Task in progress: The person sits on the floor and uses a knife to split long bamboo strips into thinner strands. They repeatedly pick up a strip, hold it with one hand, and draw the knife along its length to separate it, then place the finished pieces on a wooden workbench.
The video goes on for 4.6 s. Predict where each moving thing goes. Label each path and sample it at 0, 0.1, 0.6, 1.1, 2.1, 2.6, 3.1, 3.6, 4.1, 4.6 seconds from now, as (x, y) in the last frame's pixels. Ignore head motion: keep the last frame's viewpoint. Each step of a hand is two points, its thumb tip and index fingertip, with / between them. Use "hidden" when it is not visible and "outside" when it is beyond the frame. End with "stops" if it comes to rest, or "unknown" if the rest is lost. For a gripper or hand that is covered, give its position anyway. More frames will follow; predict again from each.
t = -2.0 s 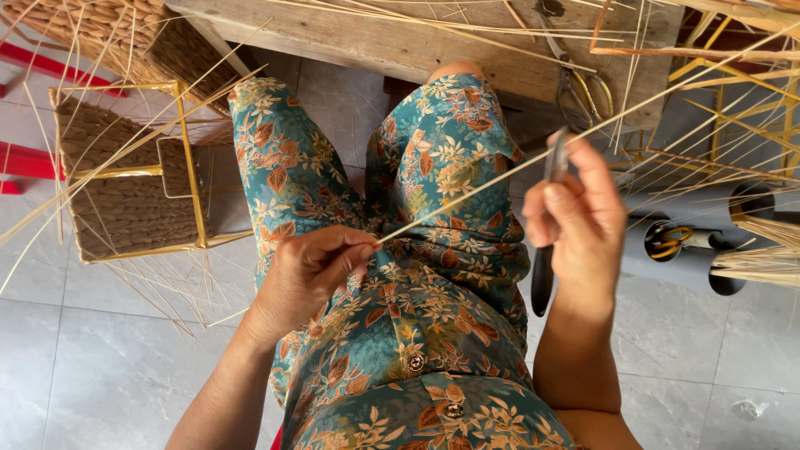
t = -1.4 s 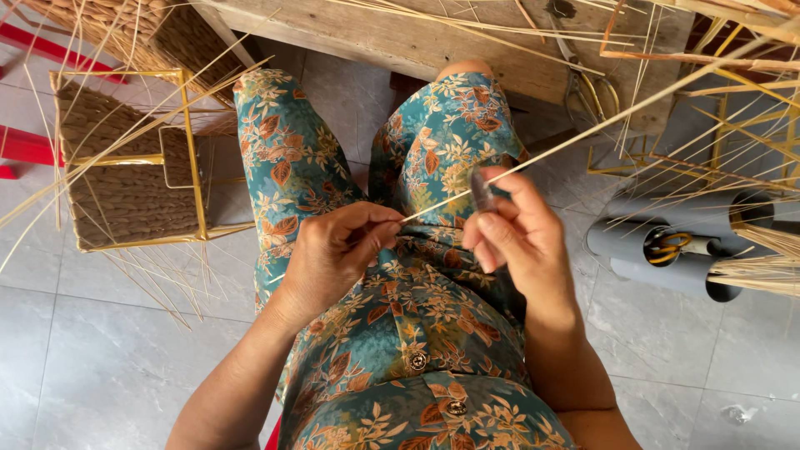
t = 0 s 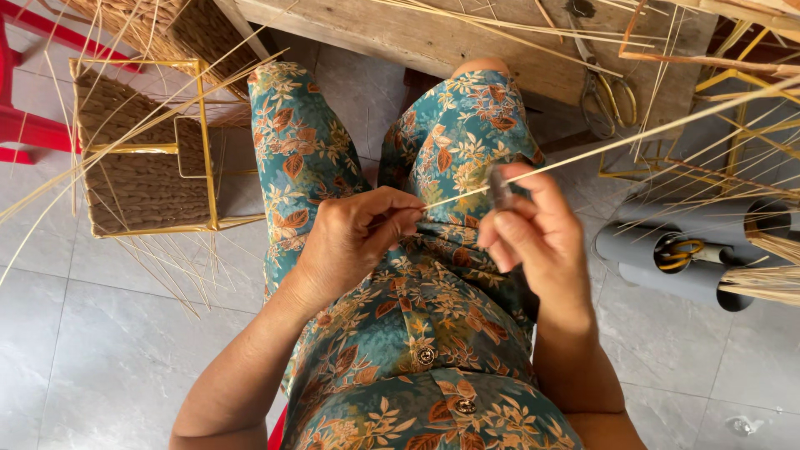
black-handled knife: (512, 229) (484, 237) (518, 226) (531, 227) (504, 227) (543, 222) (549, 231) (489, 231) (518, 228) (517, 229)
long thin bamboo strip: (556, 164) (559, 163) (559, 164) (544, 136) (549, 158) (558, 157) (552, 143) (532, 151) (551, 155) (559, 147)
left hand: (414, 218)/(419, 205) (419, 217)/(424, 204) (406, 225)/(410, 214) (414, 213)/(422, 198) (406, 221)/(408, 213) (408, 219)/(410, 205) (408, 218)/(411, 204) (404, 230)/(409, 217) (385, 238)/(391, 227) (422, 227)/(431, 206)
right hand: (498, 217)/(499, 174) (471, 231)/(467, 188) (511, 212)/(512, 173) (519, 220)/(532, 158) (497, 209)/(494, 174) (540, 188)/(535, 160) (545, 198)/(552, 147) (475, 213)/(471, 181) (515, 199)/(515, 166) (509, 202)/(505, 168)

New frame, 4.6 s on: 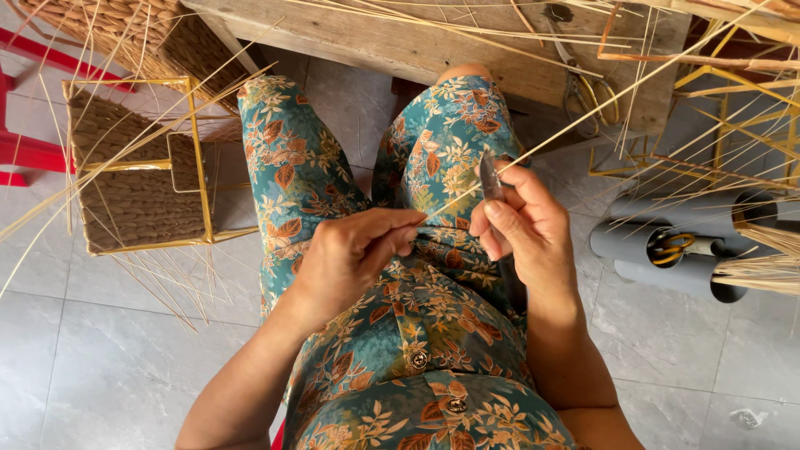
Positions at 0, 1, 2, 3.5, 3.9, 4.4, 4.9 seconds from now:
black-handled knife: (502, 231) (474, 248) (653, 251) (471, 216) (478, 220) (479, 217) (454, 217)
long thin bamboo strip: (538, 149) (485, 199) (349, 175) (66, 190) hidden hidden hidden
thin pale bamboo strip: (119, 155) (119, 155) (119, 155) (119, 155) (101, 188) (99, 151) (225, 163)
left hand: (408, 234)/(416, 213) (391, 228)/(395, 211) (296, 233)/(297, 217) (16, 231)/(19, 222) (124, 150)/(110, 144) (104, 120)/(97, 126) (35, 118)/(29, 131)
right hand: (493, 205)/(488, 172) (457, 249)/(434, 200) (718, 203)/(707, 200) (460, 170)/(447, 142) (467, 176)/(454, 150) (469, 176)/(456, 151) (435, 180)/(419, 181)

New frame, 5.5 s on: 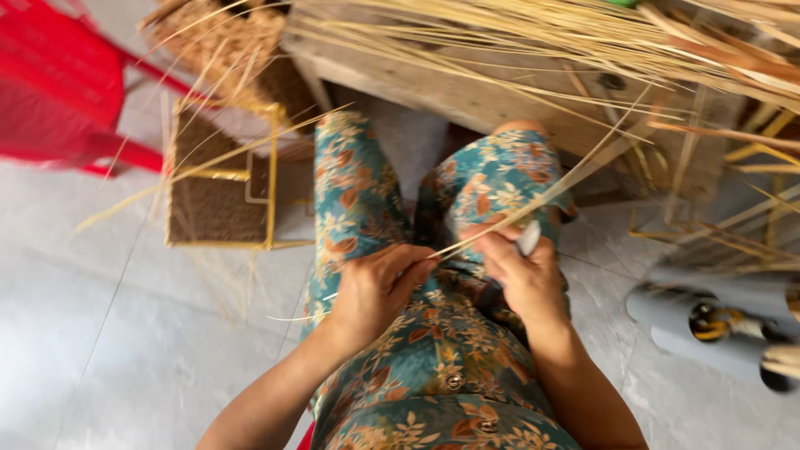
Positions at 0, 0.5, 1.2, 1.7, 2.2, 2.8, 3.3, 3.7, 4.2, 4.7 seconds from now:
black-handled knife: (519, 260) (602, 256) (655, 248) (589, 193) (562, 183) (568, 177) (562, 176) (572, 172) (647, 210) (529, 255)
long thin bamboo strip: (506, 222) (496, 247) (585, 173) (512, 95) (492, 77) (492, 77) (492, 77) (492, 77) hidden hidden
thin pale bamboo strip: (500, 225) (506, 256) (577, 165) (511, 90) (483, 81) (483, 81) (483, 81) (483, 81) hidden hidden
long yellowish bamboo strip: hidden hidden hidden hidden hidden hidden (477, 48) outside (722, 73) (524, 160)
left hand: (431, 265)/(431, 254) (399, 284)/(400, 274) (408, 161)/(416, 153) (390, 64)/(391, 64) (479, 110)/(497, 76) (499, 95)/(509, 87) (487, 64)/(484, 64) outside (609, 93)/(675, 47) (469, 205)/(472, 195)
right hand: (487, 238)/(470, 232) (658, 201)/(646, 200) (735, 207)/(729, 204) (619, 139)/(612, 129) (573, 129)/(559, 122) (553, 135)/(563, 111) (549, 138)/(559, 112) (556, 118)/(563, 96) (709, 158)/(650, 136) (553, 204)/(535, 173)

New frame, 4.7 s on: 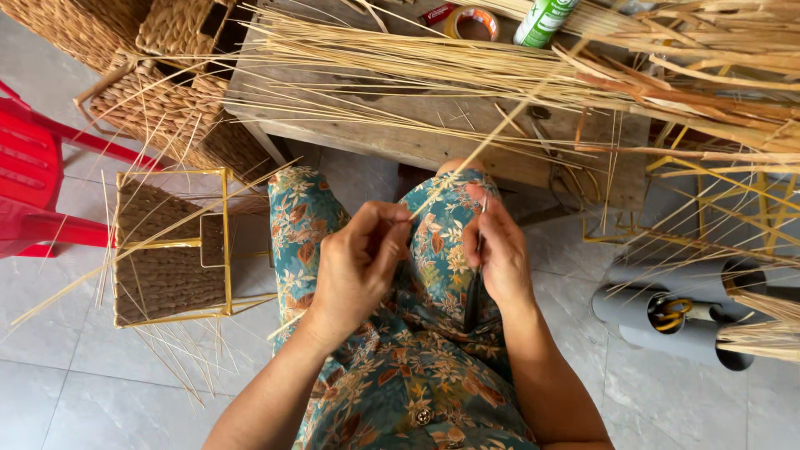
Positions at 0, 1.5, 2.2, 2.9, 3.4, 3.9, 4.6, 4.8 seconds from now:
black-handled knife: (476, 262) (585, 271) (497, 269) (555, 271) (487, 271) (581, 274) (478, 307) (466, 307)
long yellowish bamboo strip: (450, 177) (355, 225) (440, 250) (398, 230) (434, 254) (336, 241) (392, 232) (432, 249)
left hand: (406, 225)/(408, 216) (322, 274)/(324, 262) (381, 286)/(383, 275) (356, 271)/(358, 264) (383, 287)/(385, 278) (290, 292)/(302, 283) (338, 245)/(337, 243) (393, 257)/(395, 256)
right hand: (489, 212)/(471, 185) (577, 235)/(591, 198) (484, 243)/(479, 227) (540, 246)/(543, 213) (472, 250)/(468, 241) (596, 215)/(595, 201) (456, 291)/(439, 242) (445, 281)/(434, 241)

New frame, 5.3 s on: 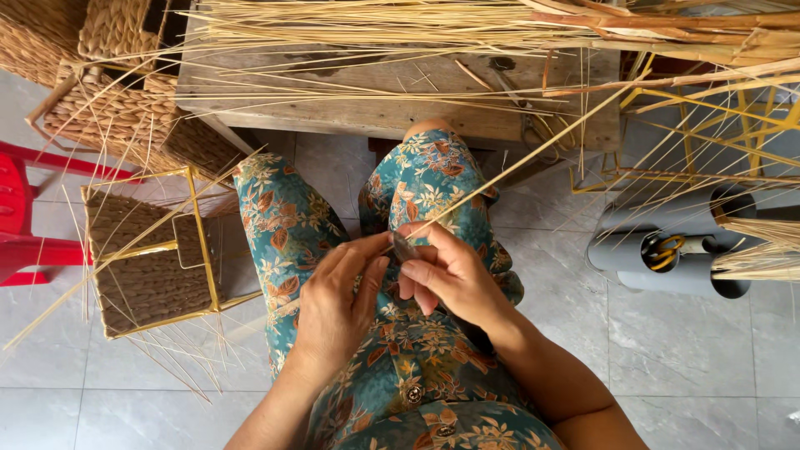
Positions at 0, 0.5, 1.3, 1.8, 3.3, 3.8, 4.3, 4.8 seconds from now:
black-handled knife: (431, 278) (476, 245) (583, 235) (425, 281) (524, 233) (610, 254) (447, 280) (522, 242)
long yellowish bamboo strip: (410, 236) (403, 242) (334, 245) (402, 241) (395, 262) (361, 259) (422, 236) (411, 263)
left hand: (380, 260)/(381, 240) (363, 276)/(366, 268) (301, 286)/(305, 273) (369, 277)/(372, 269) (349, 303)/(353, 292) (331, 294)/(335, 285) (387, 273)/(390, 265) (360, 294)/(365, 285)
right hand: (411, 261)/(400, 233) (455, 218)/(452, 200) (588, 183)/(595, 155) (399, 267)/(389, 244) (525, 186)/(535, 168) (631, 199)/(649, 181) (428, 265)/(421, 231) (510, 216)/(505, 200)

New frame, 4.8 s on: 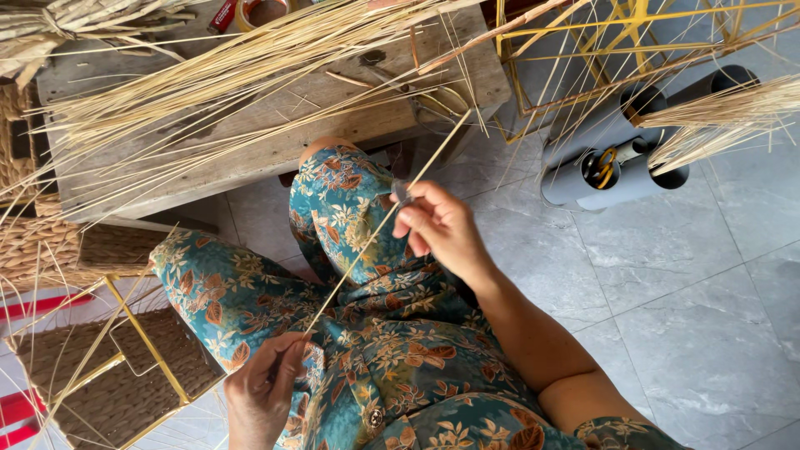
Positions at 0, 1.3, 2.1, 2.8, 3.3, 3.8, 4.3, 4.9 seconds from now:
black-handled knife: (428, 231) (397, 257) (473, 224) (410, 253) (490, 208) (486, 205) (351, 301) (352, 294)
long yellowish bamboo strip: (332, 295) (331, 286) (268, 311) (321, 293) (313, 320) (264, 275) (311, 286) (318, 289)
left hand: (298, 344)/(301, 333) (294, 339)/(297, 330) (242, 365)/(242, 351) (291, 343)/(290, 331) (280, 360)/(274, 343) (242, 329)/(250, 321) (297, 325)/(300, 318) (299, 336)/(303, 327)
right hand: (406, 212)/(395, 198) (374, 240)/(365, 236) (453, 176)/(448, 150) (381, 219)/(372, 209) (481, 150)/(479, 135) (489, 150)/(487, 139) (327, 298)/(309, 276) (332, 290)/(318, 275)

